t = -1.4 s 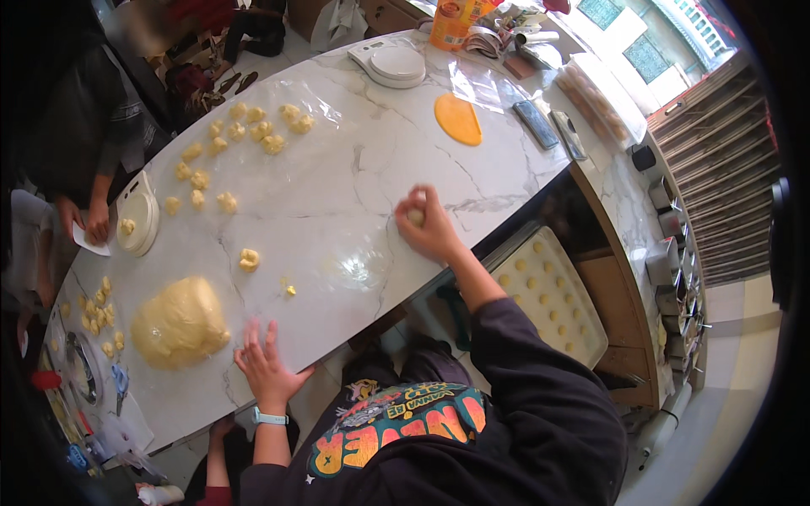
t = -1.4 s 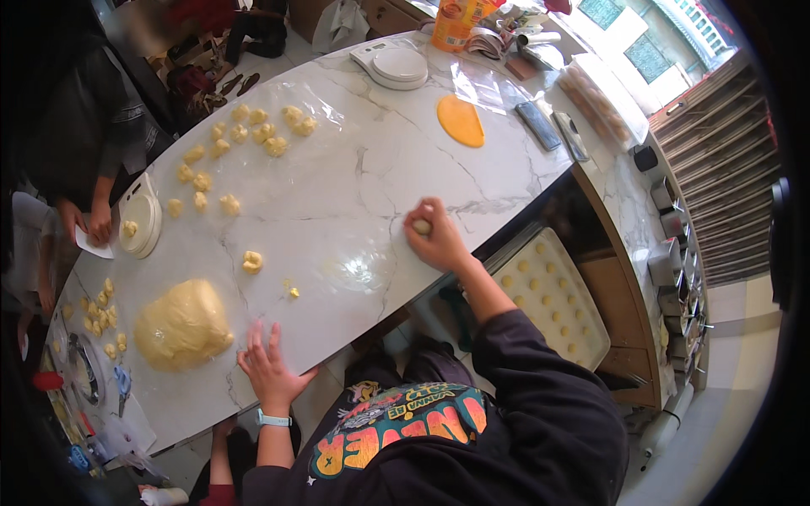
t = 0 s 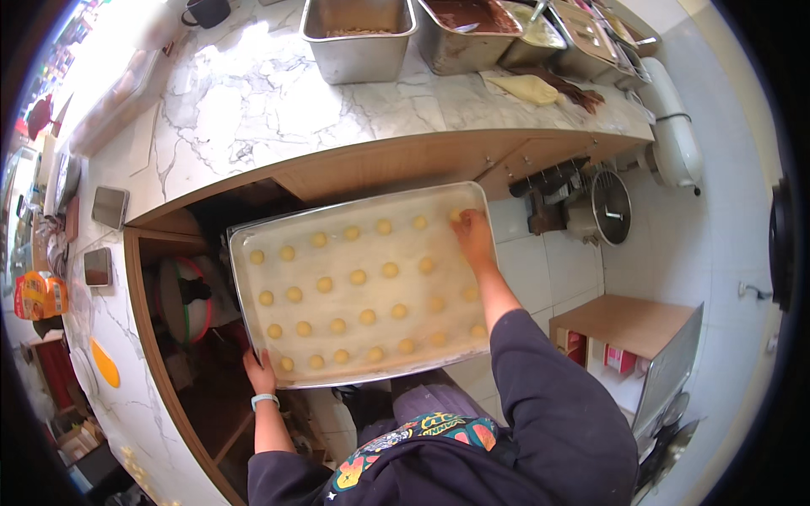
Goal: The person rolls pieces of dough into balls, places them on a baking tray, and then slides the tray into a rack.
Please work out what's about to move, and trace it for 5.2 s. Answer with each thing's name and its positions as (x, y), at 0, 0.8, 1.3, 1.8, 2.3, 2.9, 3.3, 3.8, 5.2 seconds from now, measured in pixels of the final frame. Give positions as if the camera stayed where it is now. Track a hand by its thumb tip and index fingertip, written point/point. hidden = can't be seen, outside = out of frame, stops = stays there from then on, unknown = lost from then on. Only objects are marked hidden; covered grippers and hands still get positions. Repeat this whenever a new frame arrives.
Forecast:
small yellow dough ball: (457, 216) (447, 217) (347, 272) (320, 500) outside outside outside outside hidden
metal baking tray with dough balls: (363, 286) (336, 319) (335, 421) outside outside outside outside outside outside
left hand: (262, 354)/(250, 348) (262, 354)/(254, 361) (340, 470)/(340, 472) outside/(481, 505) outside outside outside outside outside
right hand: (451, 223)/(461, 212) (506, 257)/(504, 258) (449, 225)/(457, 223) (314, 425)/(322, 414) outside outside outside outside (406, 484)/(401, 478)

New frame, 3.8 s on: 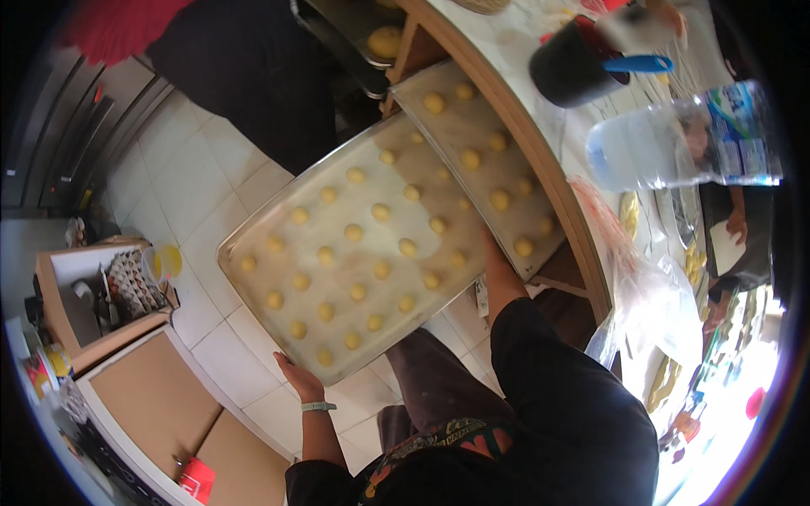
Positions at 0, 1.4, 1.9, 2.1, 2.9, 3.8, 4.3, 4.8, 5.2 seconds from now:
metal baking tray with dough balls: (361, 248) (441, 204) (451, 223) (451, 223) (451, 223) hidden hidden hidden hidden
left hand: (273, 353)/(288, 339) (421, 223)/(416, 220) (377, 325)/(370, 315) (338, 391)/(328, 379) (451, 465)/(452, 457) (531, 414)/(531, 405) (518, 453)/(521, 441) (541, 442)/(544, 427) (554, 449)/(554, 435)
right hand: (471, 185)/(483, 180) (421, 392)/(426, 390) (421, 414)/(423, 410) (428, 436)/(430, 430) (396, 487)/(393, 484) (480, 504)/(478, 501) outside stops

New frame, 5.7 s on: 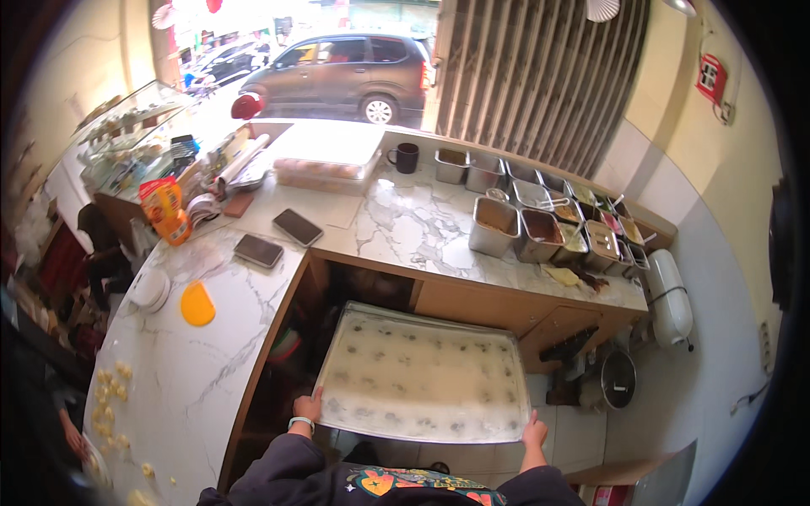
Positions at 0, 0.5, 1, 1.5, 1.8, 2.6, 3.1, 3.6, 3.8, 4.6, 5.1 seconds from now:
flour-dusted metal baking tray: (423, 377) (417, 431) (414, 441) (414, 439) (452, 414) (486, 411) (460, 399) (439, 374) (435, 375) (324, 399) (322, 457)
left hand: (320, 387)/(311, 405) (316, 480)/(314, 495) outside (308, 500)/outside (326, 475)/(324, 484) (339, 459)/(342, 472) (324, 449)/(331, 456) (285, 439)/(298, 440) (276, 442)/(289, 443) (108, 468)/(100, 415) unknown
right hand: (532, 411)/(528, 428) (531, 421)/(531, 434) (532, 391)/(536, 387) (545, 391)/(544, 399) (572, 377)/(572, 340) (624, 388)/(607, 339) (623, 395)/(604, 394) (594, 395)/(576, 391) (591, 394)/(573, 389) (462, 425)/(443, 431) (457, 443)/(439, 451)

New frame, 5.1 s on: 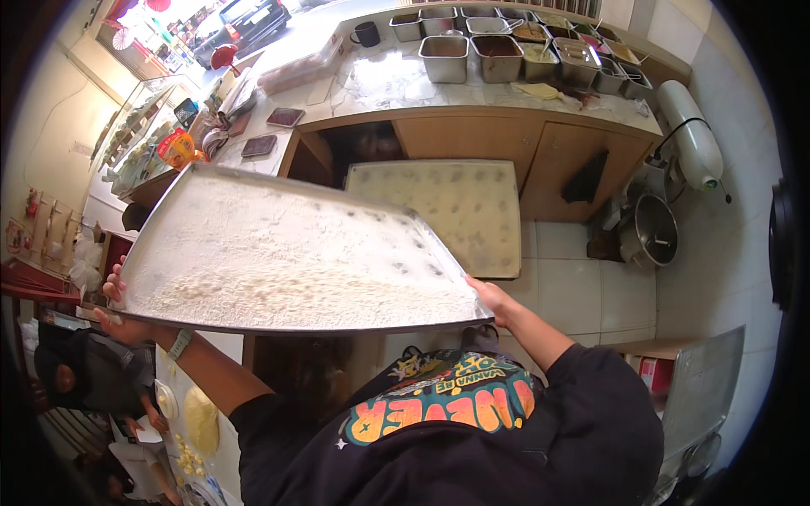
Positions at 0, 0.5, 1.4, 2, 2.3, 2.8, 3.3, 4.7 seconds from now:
flour-dusted metal baking tray: (291, 257) (341, 228) (375, 248) (387, 220) (373, 242) (424, 185) (412, 195) (436, 223)
left hand: (102, 296)/(117, 281) (108, 243)/(129, 235) (70, 306)/(101, 295) (116, 187)/(154, 201) (104, 334)/(137, 329) (304, 319)/(337, 302) (343, 324)/(366, 302) (368, 244)/(361, 255)
right hand: (463, 273)/(451, 286) (502, 250)/(493, 267) (532, 255)/(521, 281) (528, 261)/(525, 266) (522, 262)/(513, 273) (597, 146)/(590, 141) (550, 113)/(558, 84) (551, 250)/(553, 258)

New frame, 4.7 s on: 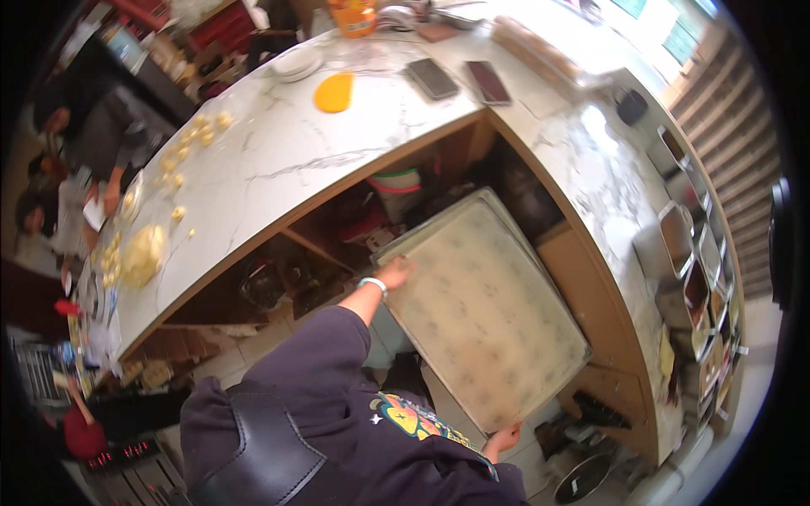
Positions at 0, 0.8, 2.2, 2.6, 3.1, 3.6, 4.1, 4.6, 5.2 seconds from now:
flour-dusted metal baking tray: (483, 314) (301, 220) stops
small yellow dough piece: (178, 213) (178, 213) (178, 213) (178, 213) (178, 213) (178, 213) (184, 213) (220, 202) (278, 187)
left hand: (417, 264)/(403, 257) (94, 348)/(122, 329) (64, 351)/(79, 333) (71, 378)/(87, 358) (81, 387)/(92, 362) (78, 397)/(89, 378) (72, 359)/(80, 358) (147, 266)/(145, 271) (218, 296)/(211, 272)
right hand: (520, 421)/(515, 422) (416, 211)/(417, 213) (242, 261)/(238, 240) (269, 220)/(272, 188) (258, 246)/(250, 220) (268, 178)/(275, 156) (196, 221)/(193, 217) (268, 177)/(273, 169) (283, 188)/(288, 181)

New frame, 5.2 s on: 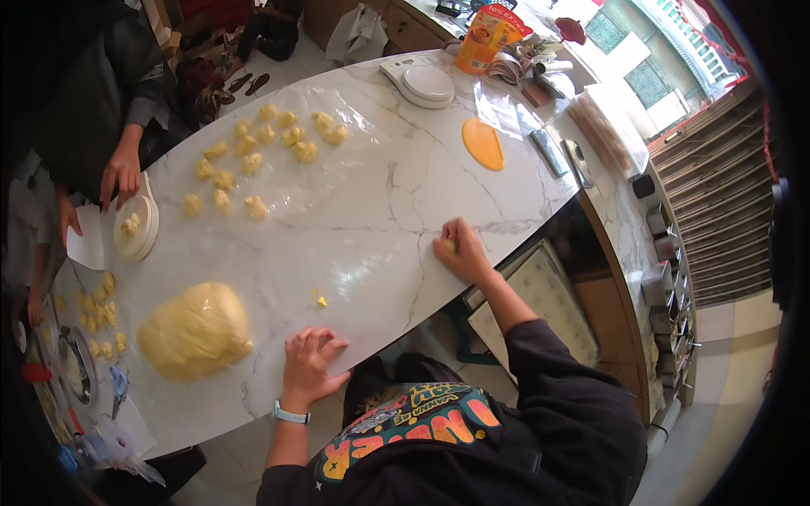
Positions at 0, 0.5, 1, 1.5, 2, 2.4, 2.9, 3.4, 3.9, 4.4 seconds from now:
small yellow dough piece: (449, 245) (432, 252) (414, 259) (425, 268) (438, 254) (503, 309) (483, 317) hidden hidden hidden
small yellow dough piece: (335, 134) (335, 134) (335, 134) (335, 134) (335, 134) (335, 134) (335, 134) (335, 134) (321, 122) (403, 168)
left hand: (345, 371)/(341, 345) (343, 366)/(338, 341) (336, 362)/(326, 335) (335, 358)/(322, 329) (329, 359)/(316, 329) (315, 360)/(299, 333) (309, 365)/(293, 343) (339, 366)/(322, 347) (353, 380)/(333, 359) (344, 370)/(326, 351)
right hand: (432, 240)/(442, 235) (417, 210)/(422, 205) (402, 245)/(404, 231) (416, 256)/(417, 240) (433, 256)/(435, 228) (500, 305)/(494, 297) (490, 315)/(498, 306) (394, 142)/(403, 134) (320, 126)/(323, 122) (392, 169)/(389, 162)

